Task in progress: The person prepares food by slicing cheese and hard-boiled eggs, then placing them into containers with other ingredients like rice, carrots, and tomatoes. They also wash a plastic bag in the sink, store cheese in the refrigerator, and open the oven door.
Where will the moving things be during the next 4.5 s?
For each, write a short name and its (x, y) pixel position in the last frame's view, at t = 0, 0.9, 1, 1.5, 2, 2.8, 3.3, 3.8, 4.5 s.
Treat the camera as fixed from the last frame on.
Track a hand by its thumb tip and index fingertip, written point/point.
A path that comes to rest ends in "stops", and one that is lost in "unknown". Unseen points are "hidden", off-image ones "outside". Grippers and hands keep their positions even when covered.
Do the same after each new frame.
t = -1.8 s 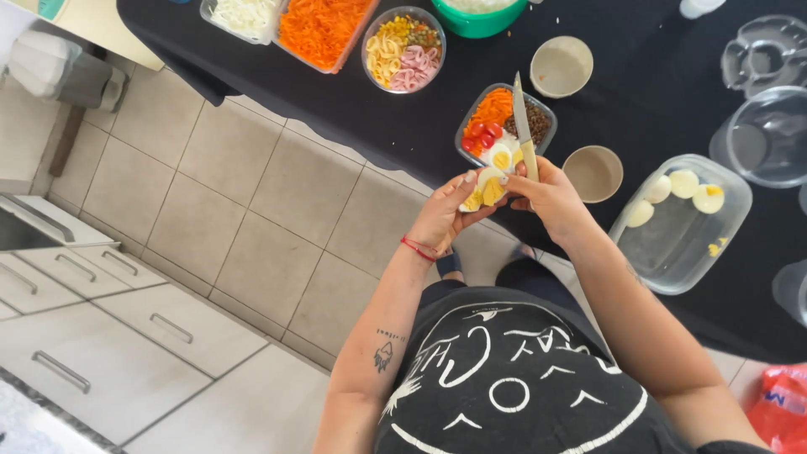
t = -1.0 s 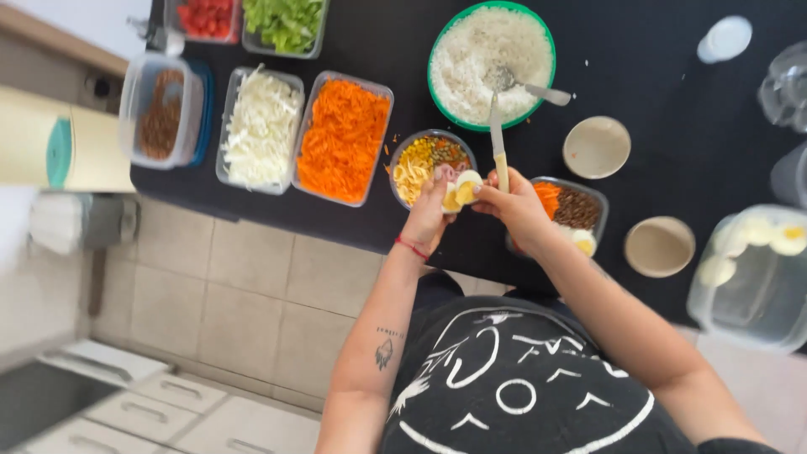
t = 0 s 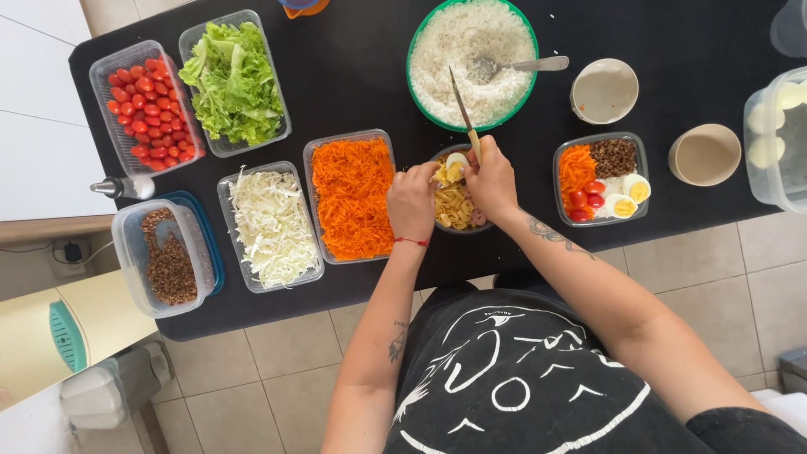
small cream-handled knife: (465, 116) (464, 121) (463, 122) (467, 122) (471, 122) outside outside outside outside
left hand: (438, 182)/(436, 166) (448, 195)/(419, 164) (448, 196)/(419, 164) (463, 204)/(433, 162) (462, 201)/(426, 159) outside outside outside outside
right hand: (465, 167)/(473, 160) (466, 169)/(474, 162) (466, 170)/(474, 163) (473, 170)/(474, 161) (476, 167)/(478, 161) outside outside outside outside

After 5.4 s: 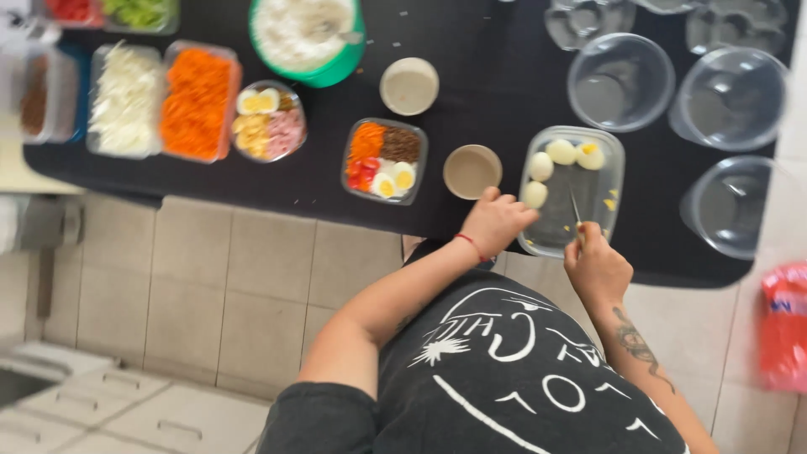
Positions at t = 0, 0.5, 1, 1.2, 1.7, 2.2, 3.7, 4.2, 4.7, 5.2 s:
small cream-handled knife: (576, 214) (559, 217) (517, 205) (517, 205) (517, 205) (517, 205) hidden hidden hidden hidden
left hand: (527, 223)/(527, 220) (547, 243)/(549, 247) (535, 310)/(573, 271) (436, 236)/(456, 222) (324, 234)/(325, 209) (338, 198)/(340, 177) outside outside outside outside
right hand: (578, 243)/(583, 231) (575, 243)/(572, 232) (505, 229)/(525, 197) (470, 257)/(464, 229) (423, 247)/(425, 228) (406, 218)/(407, 191) (234, 377)/(207, 374) outside outside outside

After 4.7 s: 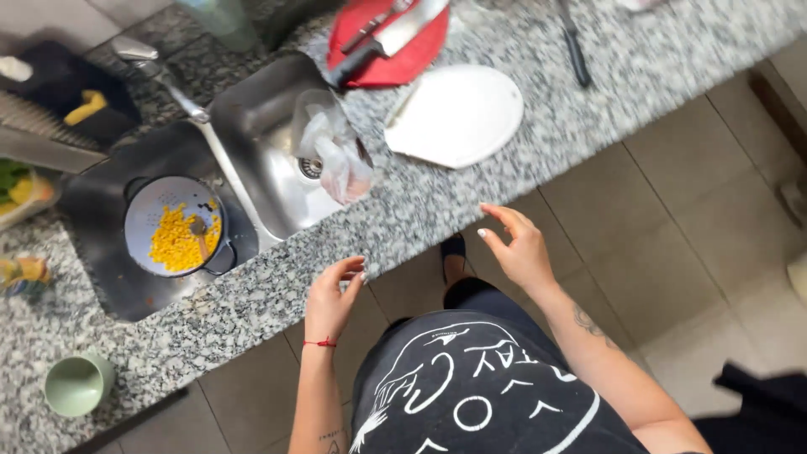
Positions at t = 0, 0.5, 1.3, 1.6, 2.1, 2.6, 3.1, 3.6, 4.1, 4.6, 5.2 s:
white cutting board: (455, 116) (452, 112) (477, 108) (494, 104) (493, 51) (391, 11) (394, 26) stops
red cutting board: (388, 38) (388, 38) (392, 51) (394, 67) (398, 105) (424, 121) stops
large chef's knife and fork: (388, 39) (388, 39) (405, 31) (401, 58) (382, 82) (391, 129) (381, 6) (377, 23) stops
left hand: (363, 276)/(364, 259) (358, 157)/(358, 147) (369, 69)/(365, 33) (368, 94)/(358, 78) (344, 121)/(344, 108) (368, 146)/(356, 121) (362, 6)/outside (344, 111)/(334, 80) (332, 154)/(287, 134) (305, 195)/(298, 186) (288, 171)/(276, 181)
right hand: (481, 232)/(483, 208) (439, 161)/(433, 151) (491, 147)/(481, 149) (523, 134)/(514, 135) (533, 58)/(517, 58) (376, 44)/(367, 41) (484, 53)/(478, 44) (443, 109)/(435, 100) (342, 180)/(347, 179) (309, 151)/(315, 150) (335, 132)/(327, 135)

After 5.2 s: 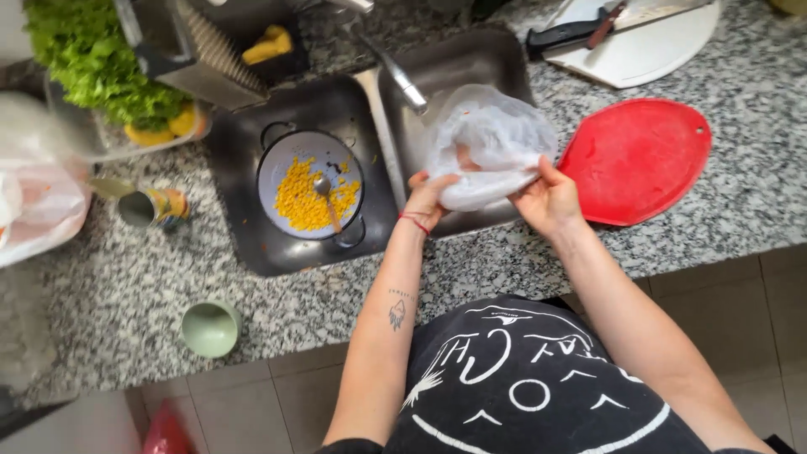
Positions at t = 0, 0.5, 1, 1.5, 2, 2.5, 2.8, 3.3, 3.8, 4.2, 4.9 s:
white plastic bag: (487, 154) (475, 177) (468, 181) (472, 182) (476, 174) (451, 192) (449, 192) (449, 192) (449, 192) (449, 192) (458, 164)
plastic-wrapped raw chicken: hidden hidden hidden hidden hidden (500, 139) (502, 141) (499, 135) (507, 137) (496, 126) (524, 156)
left hand: (460, 175)/(428, 171) (439, 186)/(434, 164) (433, 198)/(431, 185) (456, 176)/(464, 171) (454, 153)/(471, 130) (419, 171)/(425, 173) (489, 139)/(487, 130) (505, 149)/(486, 125) (519, 163)/(491, 125) (497, 146)/(455, 96) (445, 158)/(448, 135)
right hand: (542, 155)/(526, 152) (525, 171)/(519, 152) (488, 214)/(516, 176) (540, 169)/(551, 138) (596, 199)/(620, 162) (488, 217)/(472, 207) (511, 203)/(504, 195) (567, 190)/(563, 180) (509, 157)/(512, 130) (510, 138)/(514, 119) (524, 162)/(532, 151)

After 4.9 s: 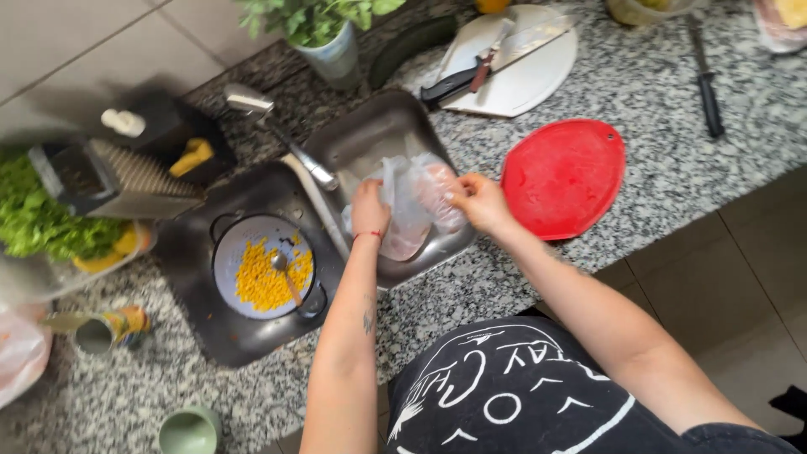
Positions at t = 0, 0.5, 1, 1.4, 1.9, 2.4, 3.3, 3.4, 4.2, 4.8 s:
red cutting board: (564, 179) (564, 179) (567, 204) (585, 218) (687, 219) outside outside stops
plastic-wrapped raw chicken: (440, 193) (402, 215) (537, 203) (576, 216) (749, 212) outside outside stops
dark avocado: hidden hidden hidden hidden outside outside outside outside outside (601, 57)
left hand: (384, 206)/(381, 184) (397, 227)/(386, 219) (535, 212)/(524, 193) (579, 229)/(564, 215) (767, 226)/(730, 202) outside outside outside outside (636, 50)/(602, 51)
right hand: (443, 197)/(449, 185) (502, 188)/(509, 174) (608, 251)/(630, 265) (649, 248)/(630, 262) (753, 259)/(751, 253) outside outside outside outside outside

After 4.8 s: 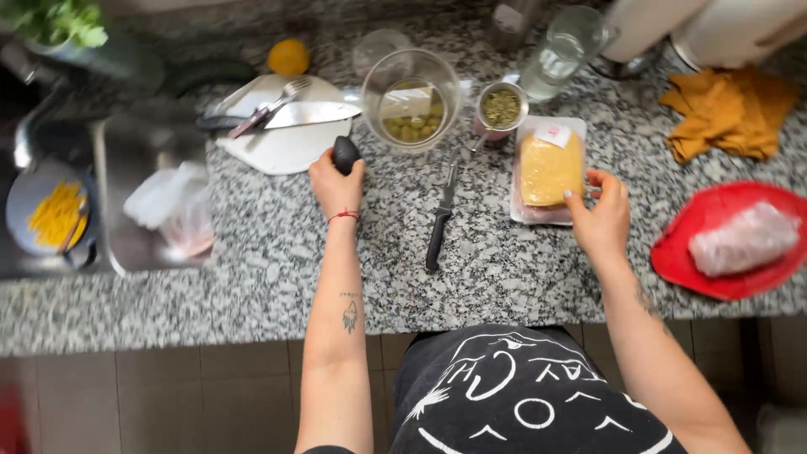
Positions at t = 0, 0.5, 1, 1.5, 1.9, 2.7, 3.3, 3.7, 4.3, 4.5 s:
black-handled serrated knife: (444, 214) (444, 207) (342, 277) (385, 238) hidden hidden hidden hidden hidden hidden
wrapped tray of cheese and ham: (550, 170) (548, 173) (420, 217) (440, 239) (355, 241) outside outside outside outside outside
left hand: (359, 163)/(331, 150) (441, 240)/(424, 233) (347, 309)/(339, 305) (378, 257)/(371, 251) (279, 353)/(284, 318) outside outside outside outside outside
right hand: (570, 196)/(592, 176) (519, 189)/(551, 187) (406, 245)/(431, 212) (451, 262)/(445, 219) (345, 243)/(326, 260) outside outside outside outside outside

